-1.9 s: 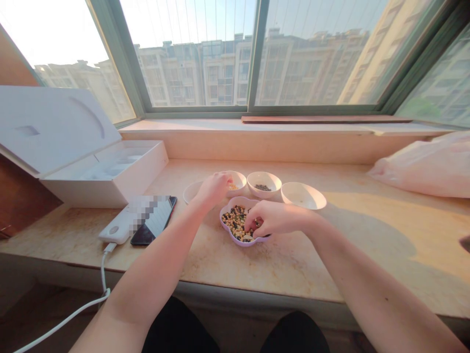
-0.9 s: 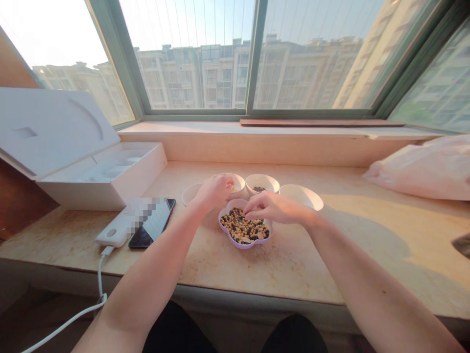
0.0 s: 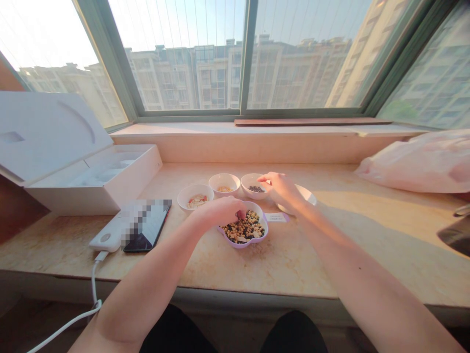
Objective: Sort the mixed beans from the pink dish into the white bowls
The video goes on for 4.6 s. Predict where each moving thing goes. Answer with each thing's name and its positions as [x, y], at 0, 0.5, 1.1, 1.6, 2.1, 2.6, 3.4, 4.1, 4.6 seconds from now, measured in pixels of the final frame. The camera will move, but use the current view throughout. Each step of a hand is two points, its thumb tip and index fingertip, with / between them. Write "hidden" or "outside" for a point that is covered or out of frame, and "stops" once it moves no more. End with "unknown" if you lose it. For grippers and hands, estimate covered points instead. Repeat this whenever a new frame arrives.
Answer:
yellow bean: hidden hidden hidden hidden [245, 214] [228, 183] hidden hidden hidden
black bean: hidden hidden hidden hidden hidden hidden [238, 213] [250, 182] [262, 174]
left hand: [235, 218]/[242, 226] [232, 209]/[246, 213] [233, 210]/[245, 214] [244, 214]/[250, 221] [243, 213]/[243, 222] [226, 184]/[230, 187] [223, 185]/[228, 186] [233, 190]/[235, 197] [248, 223]/[253, 225]
right hand: [262, 183]/[257, 184] [264, 183]/[256, 182] [263, 184]/[256, 182] [261, 183]/[255, 184] [260, 183]/[255, 183] [254, 187]/[249, 187] [244, 211]/[239, 219] [249, 183]/[255, 185] [262, 175]/[265, 177]

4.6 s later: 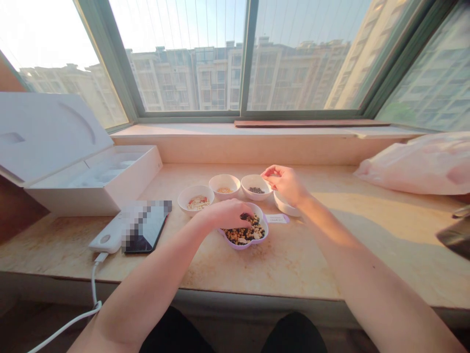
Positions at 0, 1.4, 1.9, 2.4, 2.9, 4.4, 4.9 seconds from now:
left hand: [248, 224]/[253, 226] [241, 215]/[250, 222] [245, 195]/[247, 196] [242, 197]/[248, 189] [233, 218]/[240, 225] [221, 186]/[223, 190] [221, 186]/[224, 189]
right hand: [263, 177]/[265, 178] [261, 183]/[257, 185] [243, 196]/[240, 190] [246, 192]/[244, 186] [262, 186]/[256, 183] [240, 220]/[237, 226] [240, 218]/[237, 228]

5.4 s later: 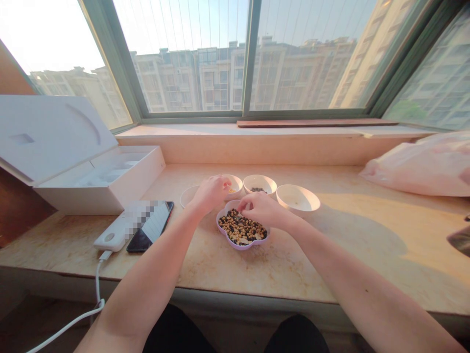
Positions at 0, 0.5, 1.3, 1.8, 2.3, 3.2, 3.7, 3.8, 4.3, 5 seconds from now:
pale bean: [238, 209] [243, 194] [216, 187] hidden hidden hidden hidden hidden hidden hidden
left hand: [228, 188]/[230, 194] [244, 194]/[240, 203] [211, 187]/[216, 192] [204, 203]/[204, 205] [212, 191]/[212, 196] [234, 185]/[235, 191] [222, 186]/[225, 191] [222, 185]/[225, 190] [225, 184]/[228, 191] [237, 216]/[240, 224]
right hand: [245, 213]/[238, 217] [241, 200]/[242, 200] [245, 209]/[238, 216] [245, 212]/[238, 218] [244, 209]/[244, 210] [243, 203]/[243, 204] [245, 213]/[239, 218] [245, 213]/[238, 218] [247, 202]/[243, 208] [261, 187]/[258, 187]

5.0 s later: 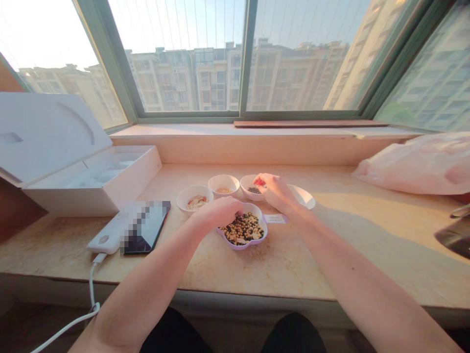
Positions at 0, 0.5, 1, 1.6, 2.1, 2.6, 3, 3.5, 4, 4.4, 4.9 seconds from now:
green bean: hidden hidden hidden hidden hidden [241, 207] [245, 197] [280, 192] hidden hidden hidden
left hand: [234, 216]/[237, 224] [233, 216]/[238, 225] [230, 200]/[235, 206] [203, 198]/[205, 199] [201, 205]/[201, 206] [202, 202]/[200, 203] [203, 198]/[200, 198] [236, 204]/[239, 211] [241, 212]/[243, 219] stops
right hand: [258, 187]/[255, 187] [255, 188]/[253, 187] [251, 196]/[248, 198] [251, 216]/[250, 224] [249, 217]/[248, 223] [241, 208]/[246, 216] [243, 191]/[249, 206] [282, 193]/[285, 199] [287, 198]/[286, 201] [283, 195]/[283, 199] [277, 192]/[282, 197]

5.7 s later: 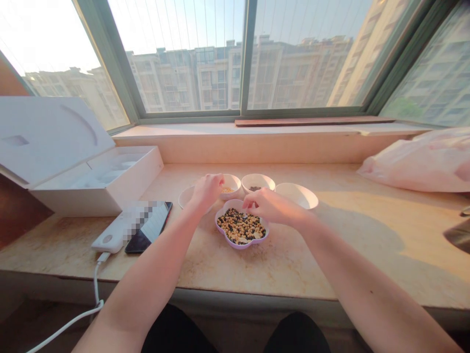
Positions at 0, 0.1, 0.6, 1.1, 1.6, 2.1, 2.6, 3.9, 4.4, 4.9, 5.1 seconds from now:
black bean: hidden hidden hidden hidden hidden hidden [245, 231] [256, 178] hidden hidden hidden
left hand: [219, 185]/[222, 187] [218, 185]/[221, 188] [217, 182]/[219, 187] [220, 184]/[222, 188] [246, 192]/[246, 200] [216, 188]/[219, 195] [202, 200]/[201, 201] [230, 198]/[232, 204] [236, 216]/[245, 224] [235, 215]/[245, 221] [234, 213]/[248, 217]
right hand: [250, 211]/[245, 217] [249, 214]/[242, 219] [244, 242]/[242, 244] [240, 217]/[238, 222] [243, 194]/[245, 192] [248, 226]/[244, 226] [252, 234]/[244, 238] [260, 183]/[254, 183] [265, 186]/[255, 183] [259, 188]/[253, 185] [260, 187]/[253, 184]

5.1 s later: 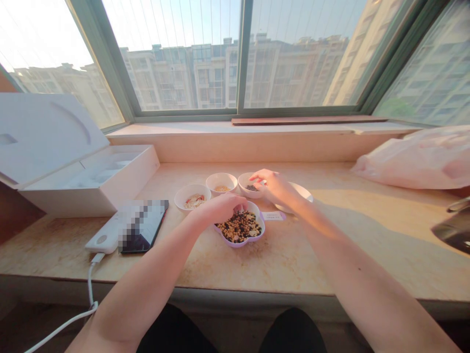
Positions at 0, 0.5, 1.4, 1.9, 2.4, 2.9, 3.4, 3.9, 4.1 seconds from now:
left hand: [231, 211]/[244, 215] [241, 197]/[246, 193] [240, 188]/[240, 189] [228, 209]/[235, 217] [230, 212]/[233, 218] [235, 214]/[235, 223] [237, 215]/[235, 222] [225, 186]/[224, 194] [223, 186]/[222, 193]
right hand: [256, 185]/[249, 183] [255, 185]/[249, 183] [240, 189]/[239, 191] [257, 183]/[254, 186] [244, 195]/[243, 198] [245, 196]/[244, 200] [245, 197]/[245, 202] [246, 221]/[238, 223] [246, 225]/[236, 226]

